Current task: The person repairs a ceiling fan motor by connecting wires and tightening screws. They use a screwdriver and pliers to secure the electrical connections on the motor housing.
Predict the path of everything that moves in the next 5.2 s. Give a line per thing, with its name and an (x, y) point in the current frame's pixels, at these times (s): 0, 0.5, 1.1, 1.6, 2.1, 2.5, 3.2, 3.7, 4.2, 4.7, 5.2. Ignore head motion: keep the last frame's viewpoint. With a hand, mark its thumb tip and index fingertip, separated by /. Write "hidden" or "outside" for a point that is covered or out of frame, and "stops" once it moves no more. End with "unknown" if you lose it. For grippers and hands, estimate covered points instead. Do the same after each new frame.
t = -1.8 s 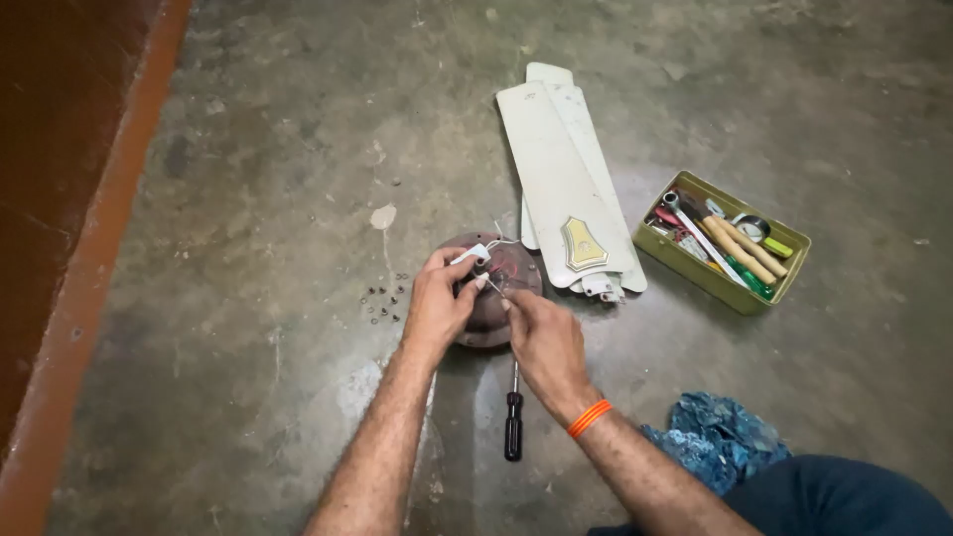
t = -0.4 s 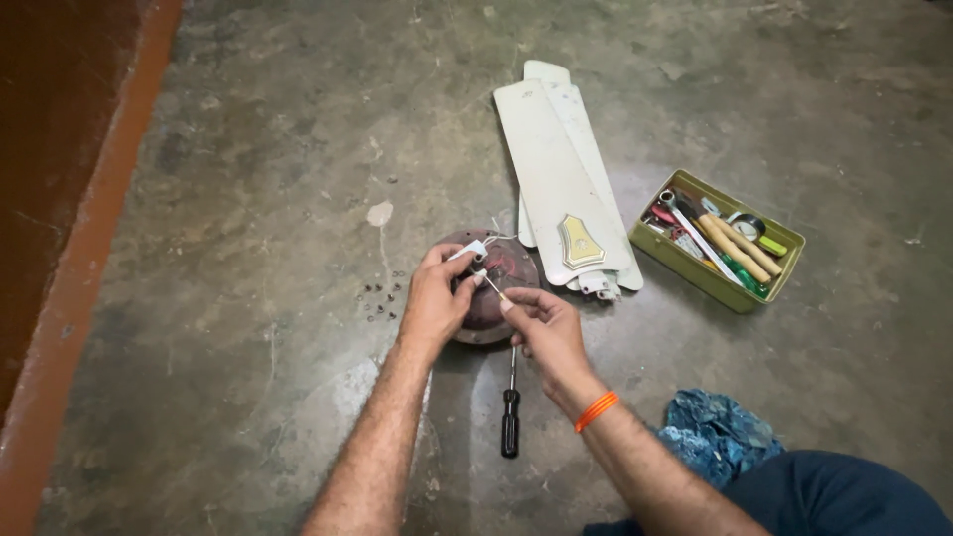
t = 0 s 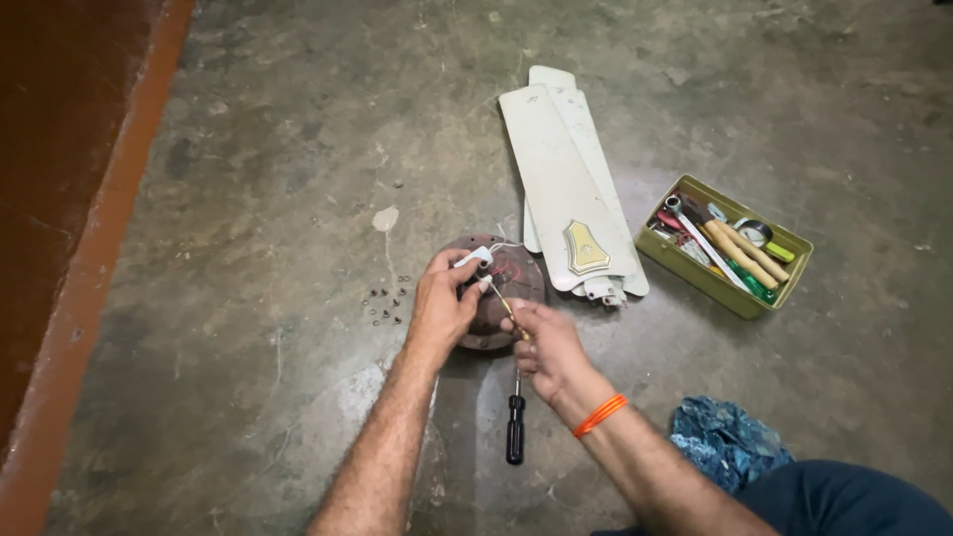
small yellow tester screwdriver: (512, 316) (512, 306) (506, 304) (507, 312) (508, 303) (505, 311) (519, 277) (514, 274) (521, 272) stops
right hand: (514, 308)/(507, 303) (513, 307)/(516, 299) (506, 314)/(506, 304) (512, 304)/(507, 312) (511, 303)/(509, 302) (516, 303)/(503, 310) (510, 283)/(507, 263) (502, 280)/(507, 268) (509, 280)/(511, 266) (508, 283)/(508, 272) (503, 282)/(497, 270)

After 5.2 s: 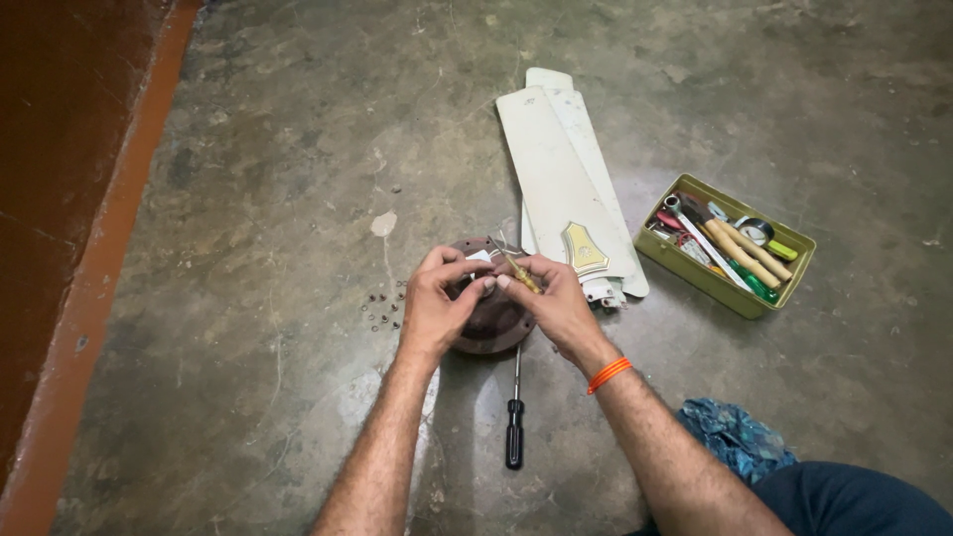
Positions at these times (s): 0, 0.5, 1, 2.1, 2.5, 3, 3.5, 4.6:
small yellow tester screwdriver: (521, 274) (521, 272) (522, 270) (527, 273) (528, 279) (511, 315) (509, 309) (498, 302)
left hand: (488, 282)/(487, 262) (489, 276)/(486, 266) (487, 273)/(487, 265) (466, 277)/(462, 266) (472, 288)/(464, 255) (474, 281)/(472, 257) stops
right hand: (502, 283)/(495, 272) (502, 282)/(498, 274) (502, 279)/(499, 272) (511, 282)/(507, 271) (510, 282)/(512, 270) (509, 317)/(512, 314) (508, 310)/(511, 308) (497, 301)/(490, 304)

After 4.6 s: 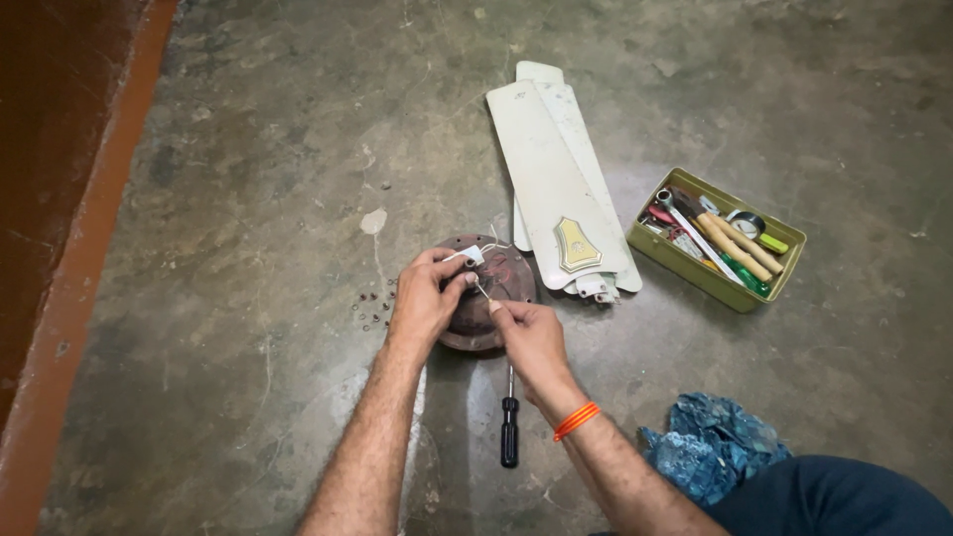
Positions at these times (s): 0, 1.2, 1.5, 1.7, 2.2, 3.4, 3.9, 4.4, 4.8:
right hand: (491, 301)/(484, 304) (498, 307)/(490, 319) (503, 314)/(494, 317) (503, 311)/(496, 309) (495, 306)/(499, 296) (496, 306)/(489, 326) (496, 302)/(490, 317) (494, 310)/(499, 299) (490, 309)/(489, 303)

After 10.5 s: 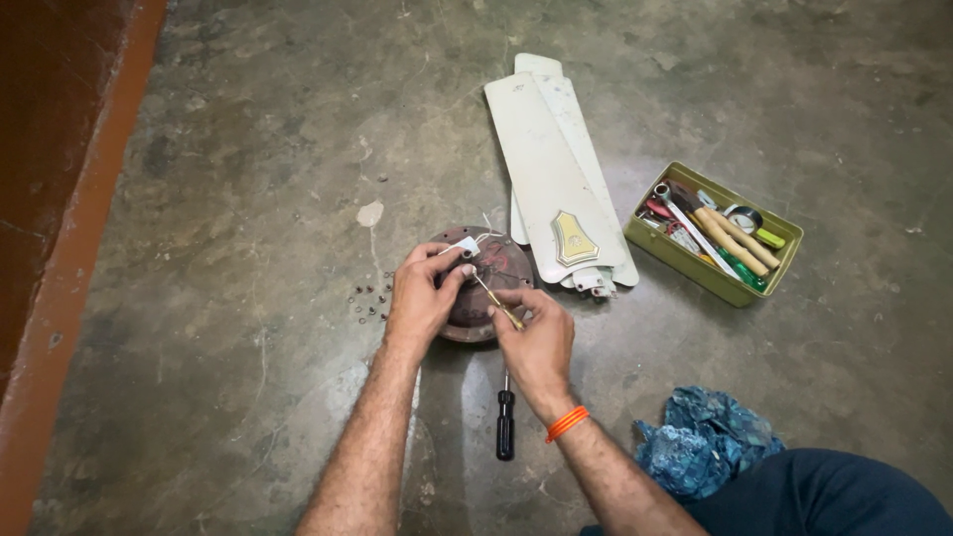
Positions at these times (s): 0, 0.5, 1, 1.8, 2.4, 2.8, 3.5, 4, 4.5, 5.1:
right hand: (494, 306)/(499, 294) (492, 307)/(499, 292) (491, 308)/(499, 291) (498, 307)/(501, 294) (497, 308)/(498, 300) (496, 306)/(500, 298) (492, 308)/(499, 295) (499, 307)/(499, 284) (501, 307)/(508, 300) (486, 332)/(488, 316)

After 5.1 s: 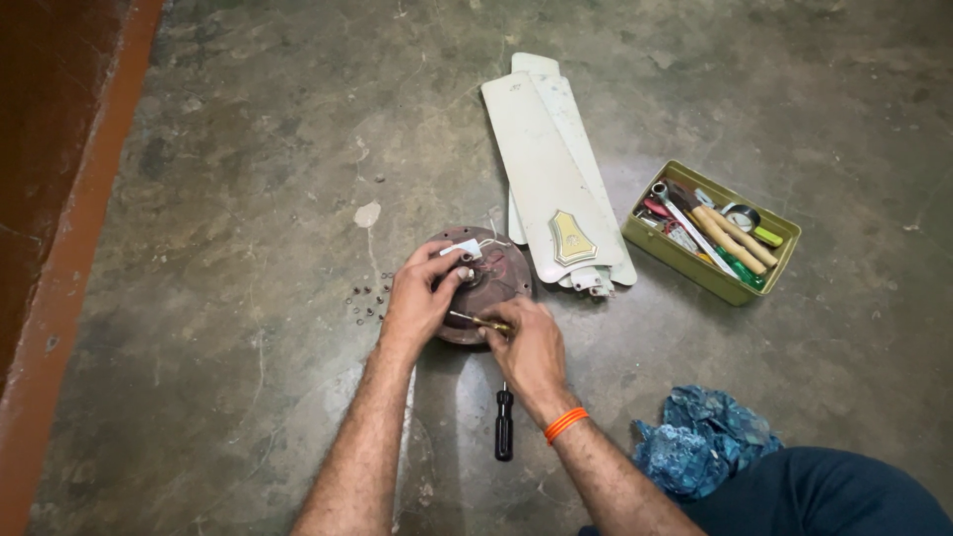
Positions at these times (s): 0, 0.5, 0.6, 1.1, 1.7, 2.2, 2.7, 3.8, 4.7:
small yellow tester screwdriver: (488, 323) (491, 355) stops
left hand: (463, 272)/(461, 250) (463, 275)/(462, 246) (465, 273)/(464, 242) (482, 274)/(480, 263) (478, 275)/(480, 259) (472, 278)/(472, 265) (476, 281)/(470, 260) (468, 276)/(459, 259) (464, 271)/(458, 259)
right hand: (484, 333)/(486, 317) (480, 323)/(490, 319) (508, 281)/(513, 272) (495, 272)/(488, 258) (490, 274)/(486, 260) (484, 270)/(487, 268) (480, 280)/(484, 285) (498, 255)/(499, 249) (640, 227)/(650, 215)

